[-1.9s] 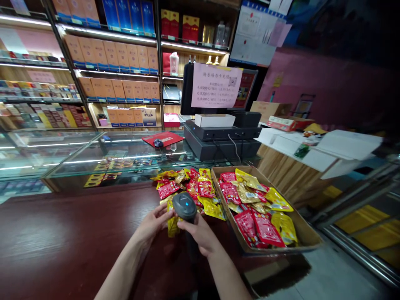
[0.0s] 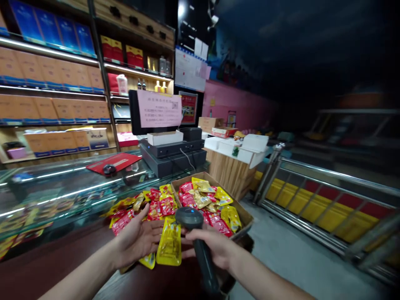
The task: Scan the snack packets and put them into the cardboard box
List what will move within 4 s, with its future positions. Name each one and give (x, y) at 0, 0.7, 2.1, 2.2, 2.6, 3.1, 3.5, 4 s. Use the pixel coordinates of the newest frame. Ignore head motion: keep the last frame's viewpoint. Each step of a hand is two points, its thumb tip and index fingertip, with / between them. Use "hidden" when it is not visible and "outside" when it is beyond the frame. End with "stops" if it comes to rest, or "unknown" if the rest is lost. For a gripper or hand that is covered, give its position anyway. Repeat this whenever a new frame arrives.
black handheld barcode scanner: (196, 235) (235, 192) (154, 247) (154, 250) (149, 247) (135, 257) (136, 255) (154, 226)
yellow snack packet: (169, 242) (219, 204) stops
yellow snack packet: (148, 259) (148, 259) (140, 252) (138, 248) (132, 235) (128, 213) (128, 212) (138, 222)
left hand: (153, 204)/(171, 223) (190, 170)/(201, 183) (134, 252)/(139, 255) unknown
right hand: (186, 237)/(183, 231) (226, 191)/(225, 188) (147, 258)/(145, 253) (146, 261)/(143, 254) (139, 264)/(137, 254) (119, 267)/(123, 265) (120, 266)/(126, 265) (146, 232)/(146, 224)

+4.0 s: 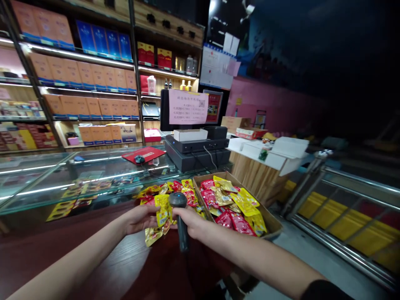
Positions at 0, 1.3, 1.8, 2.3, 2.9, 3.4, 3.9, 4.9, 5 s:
black handheld barcode scanner: (180, 212) (213, 186) (173, 215) (168, 229) (174, 224) (168, 228) (173, 225) (255, 183) (248, 185)
yellow snack packet: (162, 208) (213, 182) stops
gold foil snack packet: (154, 234) (154, 234) (154, 234) (157, 229) (158, 219) (158, 214) (160, 214) (231, 186) (231, 186)
left hand: (162, 207)/(165, 208) (181, 166)/(186, 176) (139, 201)/(147, 207) (145, 226)/(146, 224) (157, 223)/(157, 220) (158, 217)/(159, 213) (160, 218)/(160, 215) (218, 165)/(217, 173) (210, 167)/(209, 175)
right hand: (173, 215)/(173, 209) (206, 185)/(208, 184) (167, 217)/(167, 215) (160, 231)/(161, 226) (166, 226)/(167, 221) (157, 233)/(159, 237) (163, 229)/(165, 227) (246, 179)/(249, 178) (239, 182)/(241, 181)

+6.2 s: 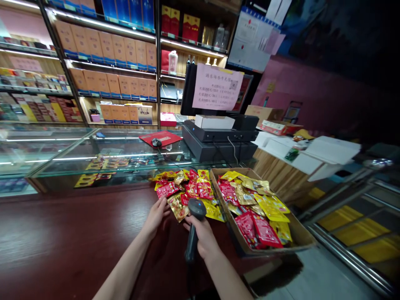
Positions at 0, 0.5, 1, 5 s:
black handheld barcode scanner: (195, 220) (187, 221) (174, 230) (179, 226)
gold foil snack packet: (178, 207) (167, 216) (162, 197) (251, 183)
left hand: (168, 198)/(169, 195) (170, 209)/(174, 207) (161, 200)/(161, 196) (175, 192)/(169, 191)
right hand: (186, 217)/(189, 212) (178, 224)/(178, 215) (163, 235)/(166, 236) (168, 222)/(170, 226)

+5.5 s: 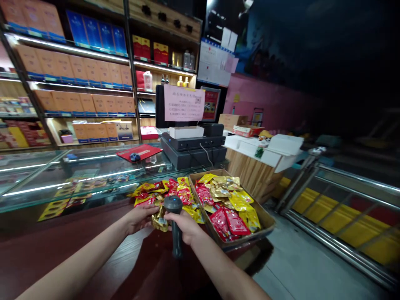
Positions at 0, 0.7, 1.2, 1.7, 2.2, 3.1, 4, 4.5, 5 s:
black handheld barcode scanner: (174, 216) (279, 196) (242, 191) (171, 202) (169, 211) (164, 230) (169, 243) (209, 195) (201, 190)
gold foil snack packet: (161, 217) (252, 192) hidden hidden hidden hidden hidden hidden hidden
red snack packet: (146, 203) (146, 203) (146, 203) (146, 203) (146, 203) (149, 222) (153, 221) (190, 192) (211, 178)
left hand: (161, 209)/(160, 208) (241, 175)/(249, 187) (194, 170)/(203, 179) (130, 187)/(138, 192) (127, 199)/(132, 202) (145, 218)/(144, 218) (150, 219)/(149, 218) (185, 180)/(189, 186) (204, 166)/(205, 173)
right hand: (164, 216)/(165, 213) (265, 194)/(264, 191) (233, 193)/(231, 187) (163, 204)/(163, 201) unknown

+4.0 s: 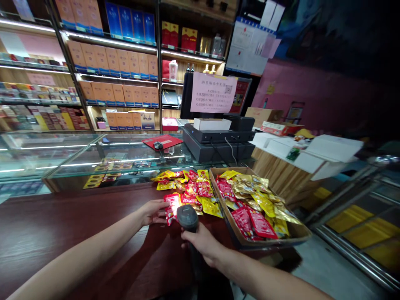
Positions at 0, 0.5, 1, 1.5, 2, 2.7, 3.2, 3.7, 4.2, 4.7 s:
black handheld barcode scanner: (190, 228) (235, 191) (226, 184) (218, 179) (178, 175) (182, 195) (196, 218) (186, 219) (180, 216) (180, 216)
red snack packet: (173, 206) (211, 185) (234, 175) stops
yellow snack packet: hidden hidden hidden (179, 175) (163, 175) (169, 192) (177, 206) (176, 186) (175, 186) hidden
left hand: (172, 203)/(171, 203) (210, 172)/(213, 179) (230, 161)/(229, 168) (179, 160)/(181, 165) (157, 171)/(158, 172) (165, 199)/(167, 195) (175, 202)/(171, 206) (176, 184)/(173, 183) (176, 184)/(172, 184) unknown
right hand: (182, 236)/(182, 229) (229, 191)/(228, 185) unknown

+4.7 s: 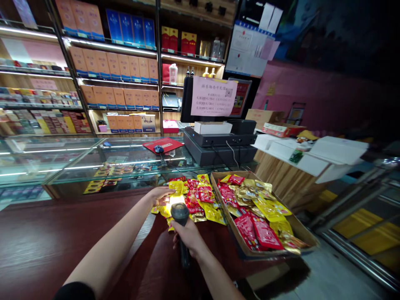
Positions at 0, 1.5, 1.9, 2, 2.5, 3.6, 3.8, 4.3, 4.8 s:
black handheld barcode scanner: (181, 224) (233, 184) (186, 192) (180, 197) (180, 209) (185, 219) (185, 219) (190, 217) (246, 212)
yellow snack packet: (162, 210) (162, 210) (162, 210) (162, 210) (162, 210) (178, 189) (179, 189) (179, 192) (219, 201)
right hand: (171, 220)/(173, 223) (223, 182)/(224, 181) (178, 192)/(179, 191) (173, 197)/(173, 195) (171, 208)/(173, 204) (174, 217)/(177, 216) (174, 216)/(177, 216) (180, 216)/(182, 214) (237, 212)/(235, 204)

